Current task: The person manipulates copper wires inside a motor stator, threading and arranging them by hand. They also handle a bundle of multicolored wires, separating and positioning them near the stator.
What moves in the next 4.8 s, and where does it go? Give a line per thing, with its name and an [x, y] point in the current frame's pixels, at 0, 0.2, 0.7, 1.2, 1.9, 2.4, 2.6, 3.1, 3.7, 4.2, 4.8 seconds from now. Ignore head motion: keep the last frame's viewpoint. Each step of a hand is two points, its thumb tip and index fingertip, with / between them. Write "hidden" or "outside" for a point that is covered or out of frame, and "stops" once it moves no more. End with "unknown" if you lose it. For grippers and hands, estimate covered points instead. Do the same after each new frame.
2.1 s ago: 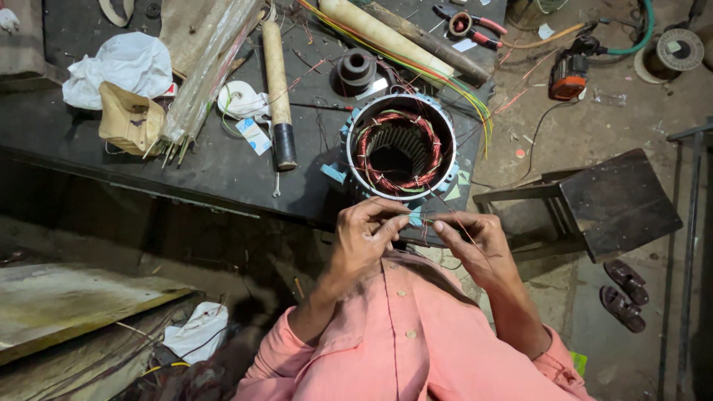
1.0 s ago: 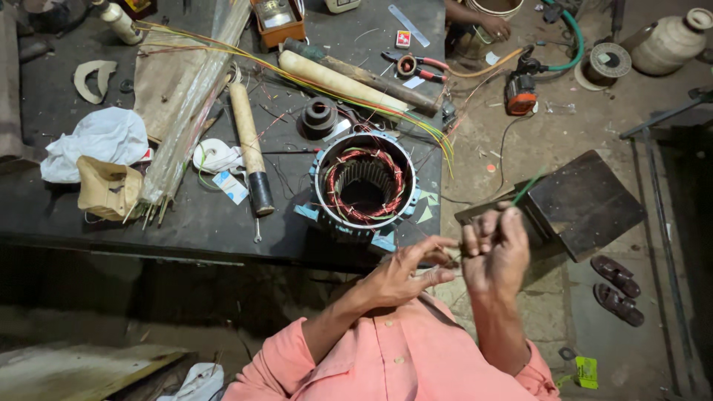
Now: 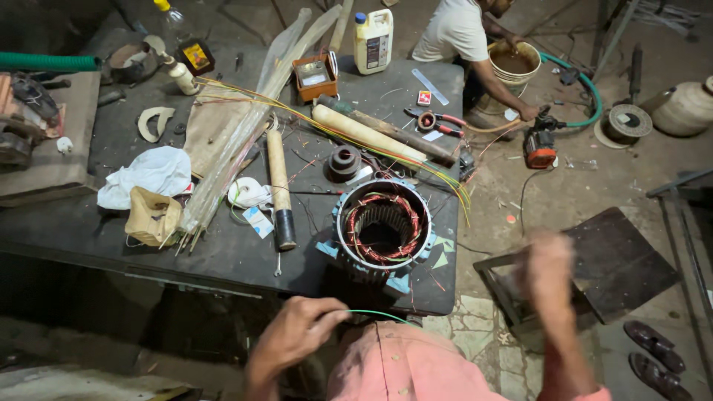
thin green wire sleeve: [368, 312] [401, 312] [411, 305] [415, 320] [385, 314] [402, 321] [405, 317] [413, 308] [469, 251] [400, 253] [387, 257]
left hand: [342, 314]/[343, 313] [394, 315]/[390, 318] [400, 311]/[395, 312] [405, 323]/[402, 320] [360, 318]/[360, 317] [385, 323]/[383, 321] [402, 322]/[400, 318] [403, 310]/[402, 306] [355, 267]/[356, 257] [353, 255]/[358, 244] [359, 252]/[364, 242]
right hand: [528, 246]/[527, 230] [443, 298]/[436, 286] [445, 300]/[437, 287] [428, 332]/[420, 294] [477, 336]/[478, 297] [437, 334]/[426, 324] [416, 332]/[408, 315] [426, 315]/[419, 304] [491, 263]/[489, 253] [419, 266]/[412, 256] [412, 266]/[406, 255]

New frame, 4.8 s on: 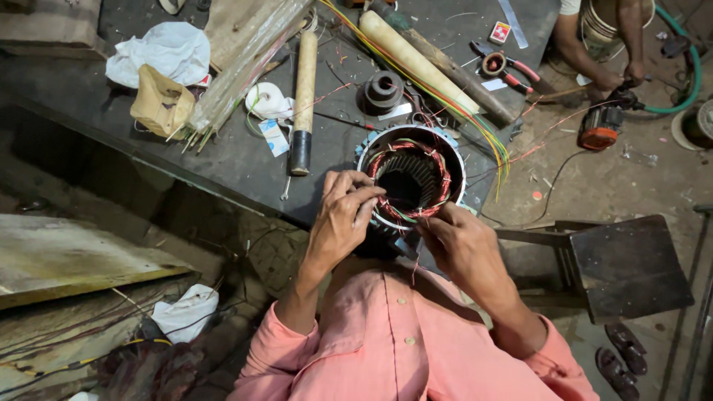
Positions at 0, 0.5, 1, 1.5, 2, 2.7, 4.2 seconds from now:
left hand: [372, 201]/[380, 192] [381, 197]/[387, 189] [378, 195]/[384, 191] [378, 199]/[382, 195] [381, 207]/[388, 191] [381, 203]/[406, 205] [381, 212]/[409, 223]
right hand: [425, 232]/[422, 219] [420, 229]/[415, 217] [425, 230]/[420, 218] [422, 230]/[412, 217] [418, 226]/[412, 216] [447, 217]/[440, 211] [461, 180]/[454, 178]

